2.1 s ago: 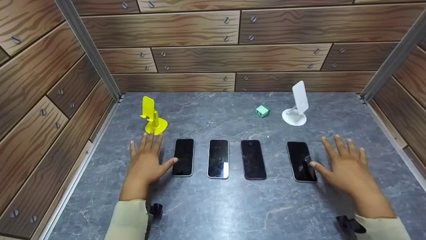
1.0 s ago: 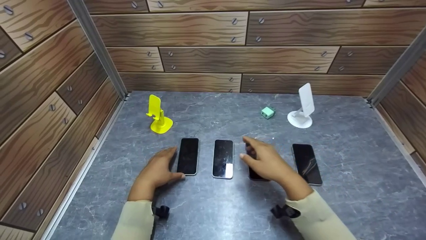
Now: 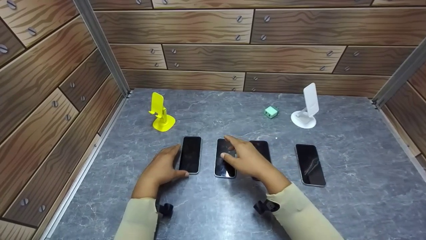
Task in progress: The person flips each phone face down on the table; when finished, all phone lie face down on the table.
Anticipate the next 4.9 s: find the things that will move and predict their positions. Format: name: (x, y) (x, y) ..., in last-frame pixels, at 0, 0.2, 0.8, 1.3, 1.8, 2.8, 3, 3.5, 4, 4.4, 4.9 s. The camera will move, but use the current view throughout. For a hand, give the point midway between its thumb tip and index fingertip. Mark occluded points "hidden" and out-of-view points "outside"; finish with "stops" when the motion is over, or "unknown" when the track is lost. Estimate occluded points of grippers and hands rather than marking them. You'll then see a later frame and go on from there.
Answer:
right hand: (229, 147) (227, 147) (220, 148) (213, 150) (208, 153) (202, 158) (203, 158) (202, 156) (202, 156) (200, 164) (200, 163)

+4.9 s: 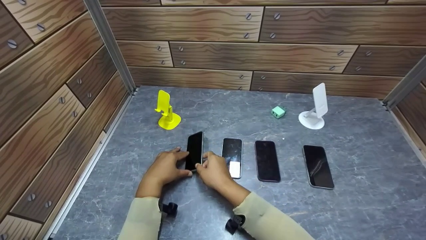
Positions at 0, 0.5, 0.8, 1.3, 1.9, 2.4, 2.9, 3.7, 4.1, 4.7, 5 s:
mint green phone: (194, 151) (191, 150) (188, 151) (186, 155) (182, 154) (179, 156) stops
left hand: (198, 163) (196, 136) (194, 134) (188, 138) (184, 133) (179, 136) (179, 140) (179, 142) stops
right hand: (206, 163) (203, 162) (200, 165) (196, 167) (194, 169) stops

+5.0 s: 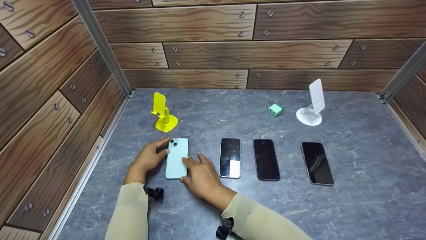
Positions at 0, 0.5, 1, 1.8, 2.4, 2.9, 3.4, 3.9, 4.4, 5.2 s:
right hand: (189, 169) (189, 169) (189, 170) (197, 167) (234, 161) (238, 162) (239, 161) (240, 161) (240, 161) (239, 156)

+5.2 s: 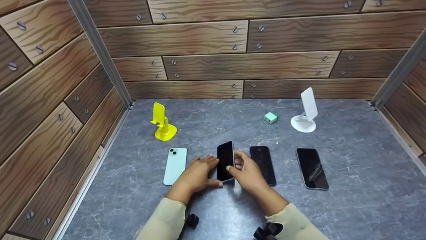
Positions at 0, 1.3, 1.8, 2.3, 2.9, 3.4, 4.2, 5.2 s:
left hand: (227, 173) (229, 142) (225, 149) (222, 142) (218, 145) (218, 147) (217, 151) (219, 154)
right hand: (236, 162) (232, 168) (229, 170) (226, 172) (229, 175) stops

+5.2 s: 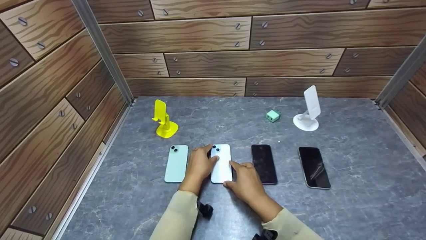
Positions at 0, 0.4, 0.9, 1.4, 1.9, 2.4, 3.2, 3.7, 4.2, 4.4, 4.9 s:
left hand: (221, 152) (221, 152) (220, 152) (220, 152) (227, 153) (262, 169) (264, 172) (264, 172) unknown
right hand: (233, 174) (234, 173) (269, 167) (275, 171) (275, 171) (276, 171) (278, 170) (280, 167) (277, 174) stops

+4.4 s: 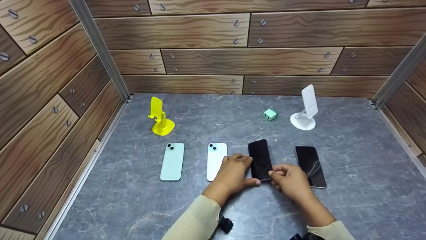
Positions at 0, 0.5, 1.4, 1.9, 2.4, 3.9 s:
left hand: (262, 171) (262, 160) (261, 145) (261, 143) (261, 141) (261, 151)

